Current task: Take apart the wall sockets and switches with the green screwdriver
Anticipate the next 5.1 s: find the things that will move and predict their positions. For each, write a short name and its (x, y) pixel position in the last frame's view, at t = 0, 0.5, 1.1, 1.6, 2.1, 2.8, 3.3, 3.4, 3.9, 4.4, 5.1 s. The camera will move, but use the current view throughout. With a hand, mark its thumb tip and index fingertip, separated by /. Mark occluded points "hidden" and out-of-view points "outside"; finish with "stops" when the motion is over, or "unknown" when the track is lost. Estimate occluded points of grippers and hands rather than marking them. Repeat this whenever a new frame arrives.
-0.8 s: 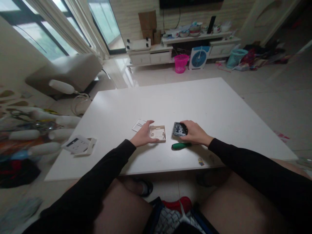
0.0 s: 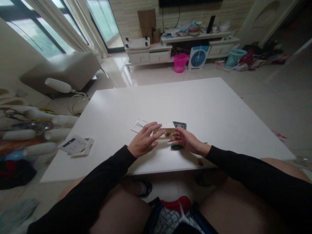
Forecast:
dark gray socket module: (180, 127) (180, 127) (180, 127) (180, 127) (180, 127) (179, 129) (172, 129) (166, 135) (157, 133) stops
white socket back box: (165, 133) (176, 138) (158, 136) (160, 138) (160, 139) (162, 140) (159, 137) (155, 131) stops
left hand: (156, 140)/(165, 133) (164, 148)/(168, 147) (158, 144)/(155, 124) (159, 147)/(158, 127) (158, 148)/(158, 129) (160, 149)/(160, 129) (167, 146)/(168, 136) (170, 149)/(171, 138) (166, 147)/(170, 141) (165, 147)/(169, 146) (162, 146)/(162, 136)
right hand: (175, 127)/(173, 132) (173, 136)/(169, 137) (191, 129)/(188, 131) (192, 132)/(189, 134) (194, 132)/(191, 134) (182, 138)/(178, 123) (174, 142)/(177, 121) (171, 150)/(173, 127) (181, 146)/(178, 132) (179, 147)/(175, 134) (176, 149)/(178, 145)

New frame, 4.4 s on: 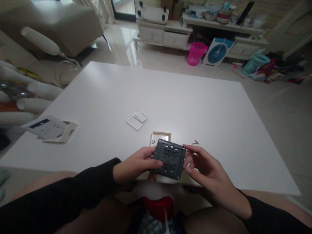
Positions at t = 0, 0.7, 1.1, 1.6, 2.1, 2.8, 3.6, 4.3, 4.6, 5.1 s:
dark gray socket module: (169, 159) (167, 158) (168, 159) (170, 171) (168, 175) (168, 175) (168, 175) (168, 174) (165, 164) (161, 142)
white socket back box: (160, 138) (160, 138) (160, 138) (160, 138) (160, 138) (160, 138) (160, 138) (160, 138) (160, 138) (162, 147)
left hand: (167, 164)/(171, 159) (163, 162)/(164, 144) (164, 165)/(162, 146) (168, 173)/(165, 158) (168, 175)/(166, 163) (169, 175)/(166, 163) (169, 177)/(166, 163) (166, 193)/(175, 156) (165, 180)/(170, 149) (159, 152)/(162, 131)
right hand: (185, 167)/(183, 147) (181, 168)/(183, 160) (180, 170)/(184, 164) (176, 179)/(178, 170) (175, 181)/(175, 175) (174, 181)/(172, 174) (173, 182)/(170, 172) (173, 179)/(170, 170) (176, 167)/(177, 169) (174, 176)/(175, 174)

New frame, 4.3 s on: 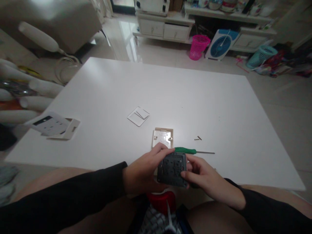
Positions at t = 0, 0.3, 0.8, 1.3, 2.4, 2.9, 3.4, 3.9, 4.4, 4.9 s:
dark gray socket module: (172, 170) (168, 159) (163, 137) stops
white socket back box: (163, 138) (163, 138) (165, 145) (166, 150) stops
left hand: (169, 188)/(178, 152) (168, 175)/(173, 145) (162, 148)/(165, 127) stops
right hand: (177, 174)/(173, 166) (180, 163)/(180, 164) (177, 171)/(178, 170) (177, 179)/(177, 178) (177, 181)/(178, 183) (177, 183)/(179, 185) stops

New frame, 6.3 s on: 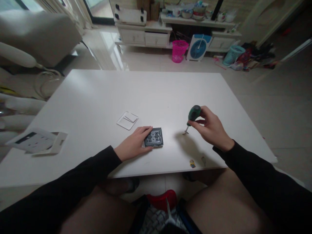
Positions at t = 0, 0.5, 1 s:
small metal screw: (184, 134) (184, 134) (175, 138)

